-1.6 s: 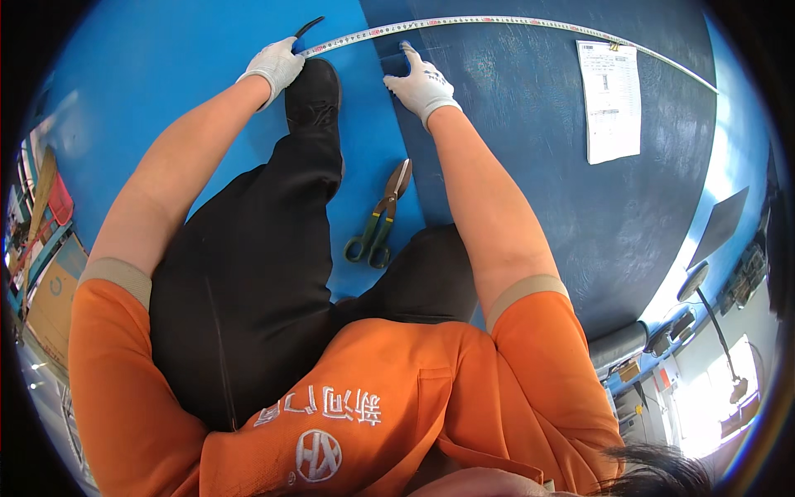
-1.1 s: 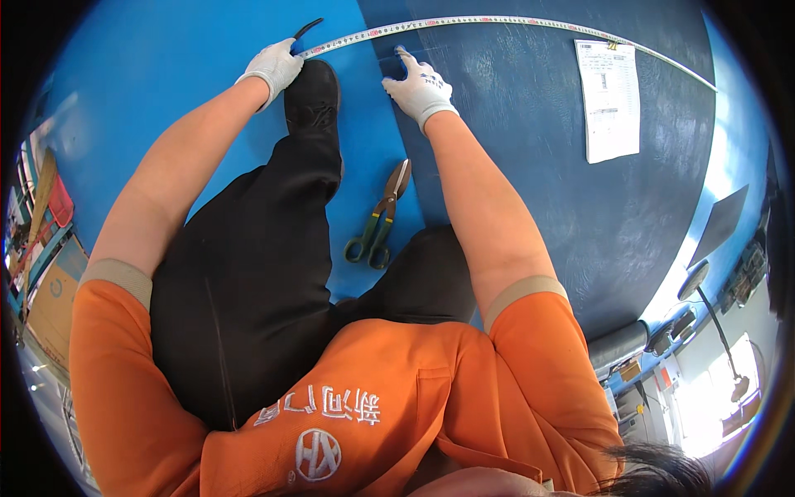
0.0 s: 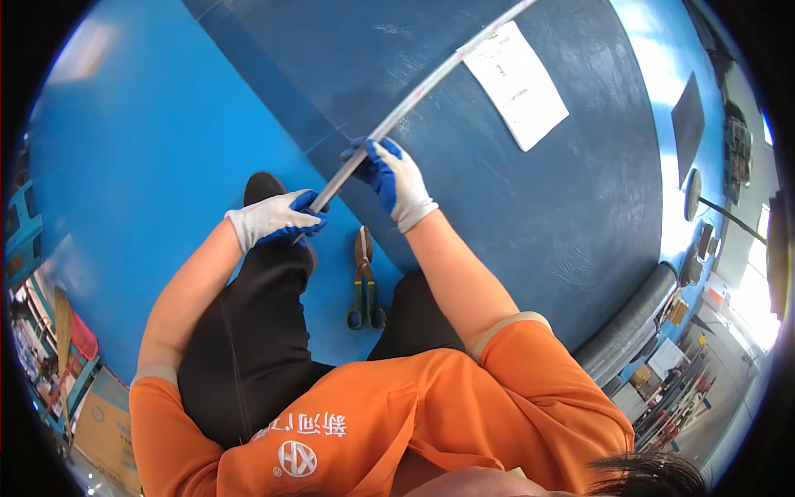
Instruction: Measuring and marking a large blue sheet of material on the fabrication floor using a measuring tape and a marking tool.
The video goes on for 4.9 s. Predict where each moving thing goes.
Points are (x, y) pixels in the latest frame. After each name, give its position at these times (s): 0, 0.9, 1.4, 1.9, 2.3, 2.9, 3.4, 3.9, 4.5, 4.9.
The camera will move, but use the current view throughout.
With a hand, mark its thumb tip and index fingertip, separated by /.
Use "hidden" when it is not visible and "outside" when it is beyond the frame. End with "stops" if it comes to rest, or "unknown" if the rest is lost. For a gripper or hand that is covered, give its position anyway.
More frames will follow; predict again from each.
blue tape measure: (306, 219) (355, 276) (389, 274) (378, 261) (374, 261) (376, 264) (439, 231) (437, 234) stops
left hand: (320, 218)/(322, 211) (303, 161)/(320, 161) (272, 156)/(287, 157) (302, 179)/(316, 185) (307, 185)/(321, 192) (307, 194)/(320, 203) (302, 211)/(308, 215) (294, 209)/(298, 212) (292, 209)/(297, 212) unknown
right hand: (373, 142)/(358, 141) (351, 244)/(344, 251) (374, 259)/(364, 250) (362, 256)/(359, 241) (360, 248)/(357, 235) (362, 255)/(356, 243) (423, 237)/(425, 218) (417, 235)/(430, 214) (476, 179)/(489, 173) (518, 129)/(527, 145)

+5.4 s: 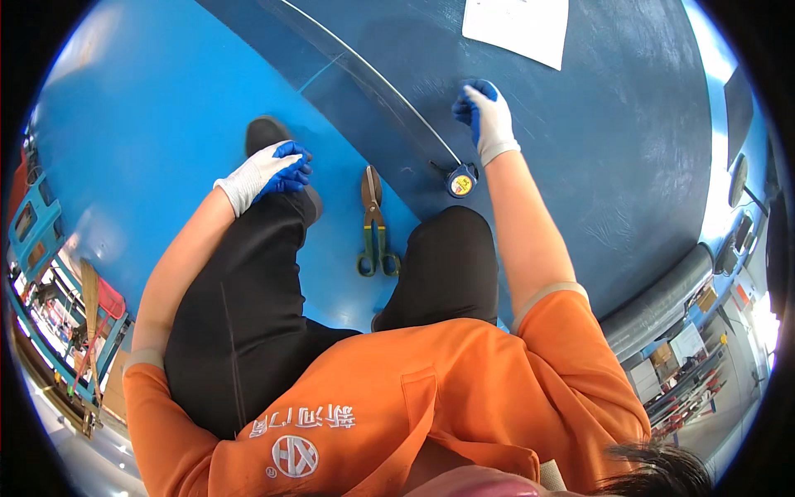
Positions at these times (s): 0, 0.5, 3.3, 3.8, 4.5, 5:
left hand: (303, 155)/(311, 158) (412, 35)/(424, 6) outside outside outside outside
right hand: (474, 87)/(474, 83) (506, 104)/(539, 103) (508, 111)/(540, 106) (508, 111)/(541, 107) (505, 100)/(537, 95) (508, 108)/(541, 105)

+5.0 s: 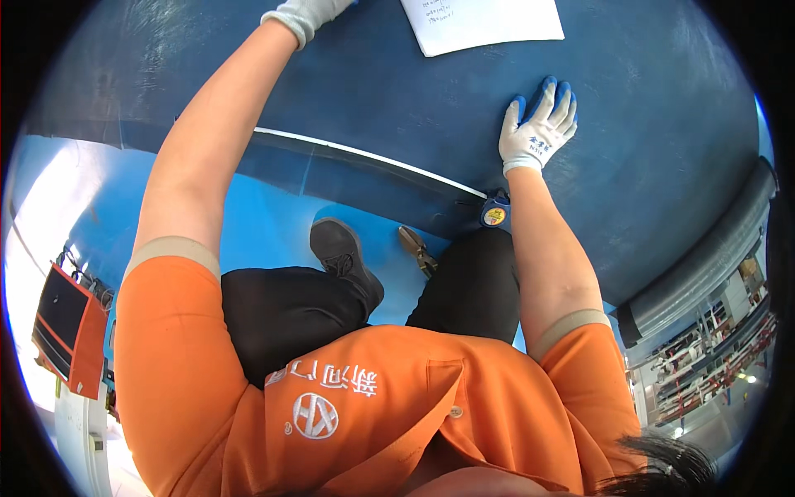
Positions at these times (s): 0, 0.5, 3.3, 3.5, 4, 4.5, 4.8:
clipped stack of white papers: (482, 17) (487, 17) (494, 31) stops
left hand: outside (371, 21)/outside outside outside (320, 121)/(313, 90) (312, 174)/(308, 152) (321, 183)/(320, 163)

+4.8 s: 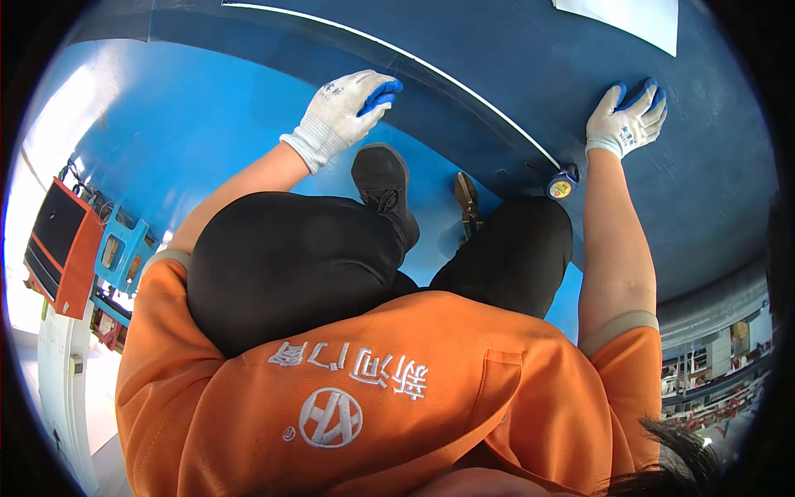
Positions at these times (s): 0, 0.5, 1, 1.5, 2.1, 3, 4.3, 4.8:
clipped stack of white papers: (622, 15) (622, 15) (622, 15) (622, 15) (600, 19) (558, 3) outside outside
left hand: (387, 103)/(390, 81) (379, 121)/(385, 96) (368, 178)/(381, 159) (556, 8)/outside outside outside outside outside

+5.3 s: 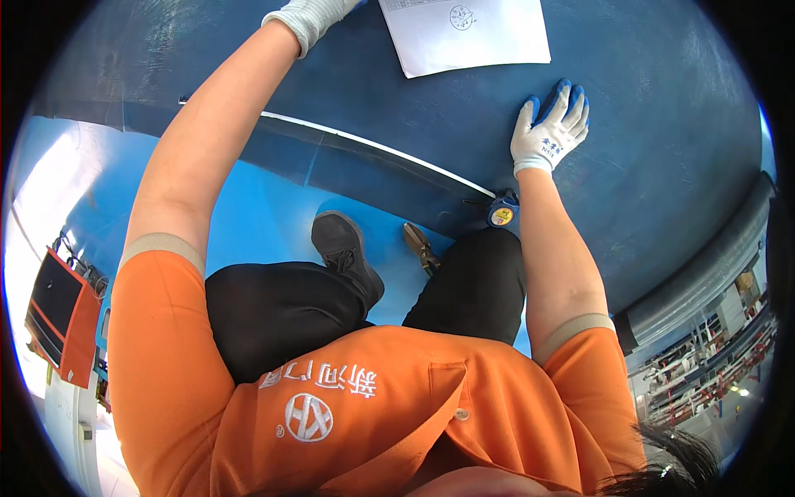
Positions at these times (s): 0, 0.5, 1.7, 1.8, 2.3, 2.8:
left hand: outside (396, 32)/(384, 2) outside unknown

